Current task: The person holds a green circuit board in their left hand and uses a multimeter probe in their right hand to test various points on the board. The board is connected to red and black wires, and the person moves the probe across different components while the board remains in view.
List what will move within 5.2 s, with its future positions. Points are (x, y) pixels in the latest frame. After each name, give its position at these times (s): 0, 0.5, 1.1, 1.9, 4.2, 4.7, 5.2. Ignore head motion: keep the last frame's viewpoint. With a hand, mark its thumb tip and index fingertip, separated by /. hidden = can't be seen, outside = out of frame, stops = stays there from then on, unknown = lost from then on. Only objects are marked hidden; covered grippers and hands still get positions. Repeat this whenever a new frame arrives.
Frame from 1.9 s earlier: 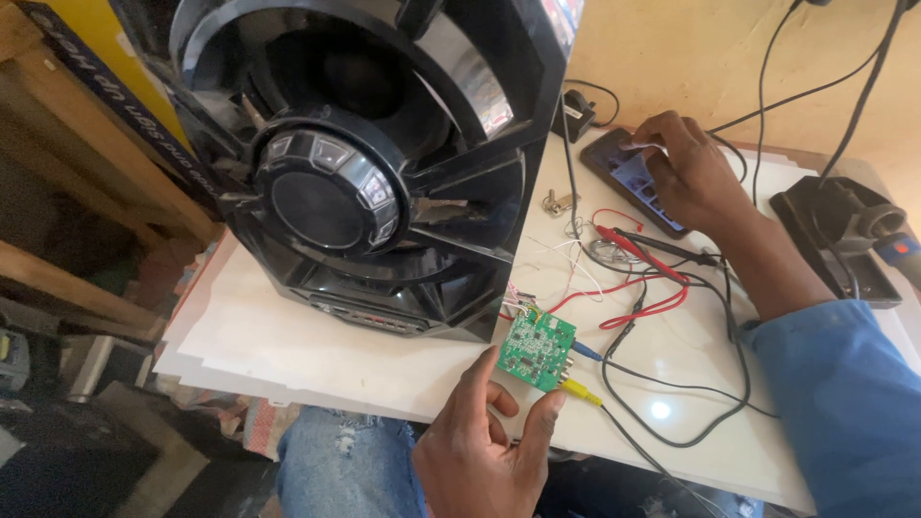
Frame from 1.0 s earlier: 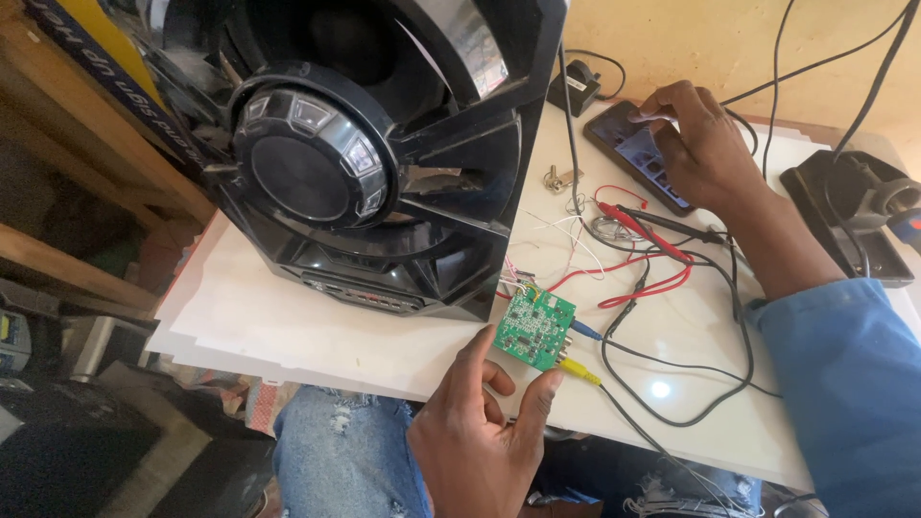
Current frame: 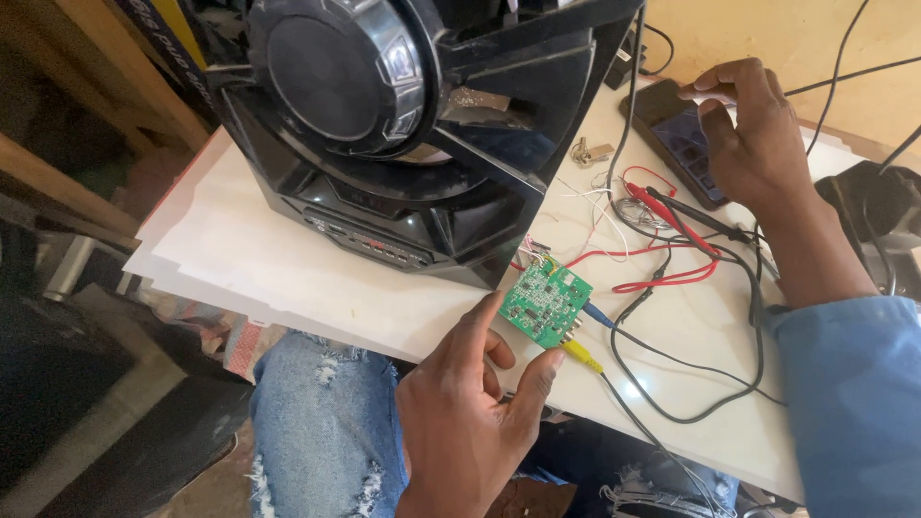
green circuit board: (545, 301) (548, 302) (546, 302) (547, 304) (557, 317) stops
left hand: (558, 355)/(510, 283) (563, 355)/(508, 283) (547, 360)/(504, 292) (556, 356)/(508, 290) (569, 365)/(515, 328) stops

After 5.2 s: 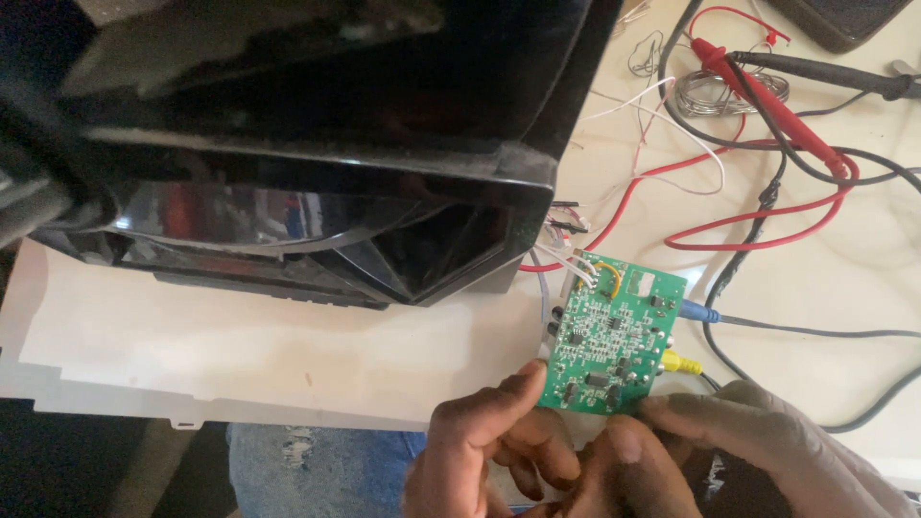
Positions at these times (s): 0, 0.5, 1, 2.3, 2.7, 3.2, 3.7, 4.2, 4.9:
left hand: (621, 418)/(540, 371) (621, 428)/(545, 371) (575, 459)/(561, 378) (614, 448)/(557, 379) (618, 437)/(550, 382) (588, 446)/(547, 380) (581, 466)/(554, 378) (576, 463)/(552, 381) (600, 441)/(544, 371)
right hand: (623, 422)/(643, 394) (633, 424)/(640, 389) (638, 415)/(646, 406) (633, 417)/(656, 395) (640, 418)/(643, 406) (623, 434)/(614, 473) (625, 462)/(620, 494) (634, 458)/(615, 510) (644, 420)/(616, 505)

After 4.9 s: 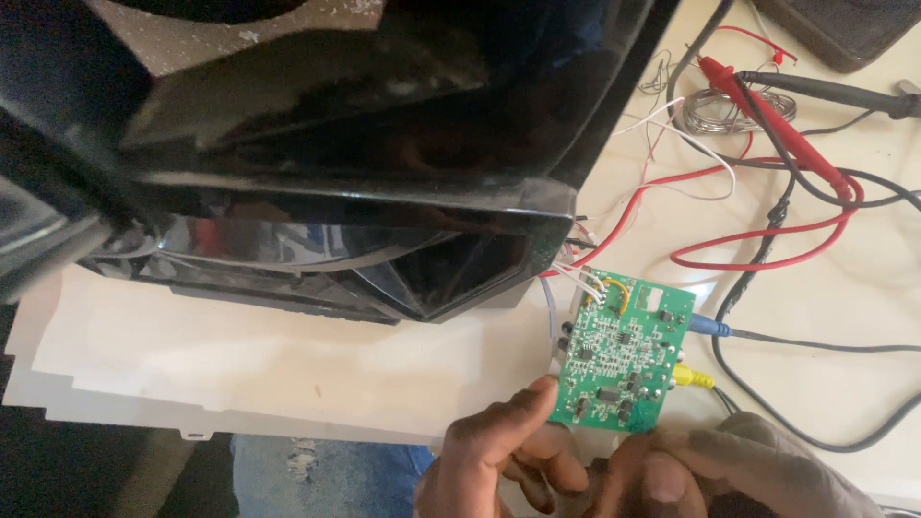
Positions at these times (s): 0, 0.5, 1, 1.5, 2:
left hand: (609, 452)/(554, 382) (640, 425)/(558, 383) (639, 419)/(557, 383) (660, 412)/(554, 385) (643, 406)/(554, 378)
right hand: (652, 432)/(623, 517) (671, 443)/(664, 404) (667, 447)/(639, 398) (684, 431)/(660, 382) (680, 413)/(654, 376)

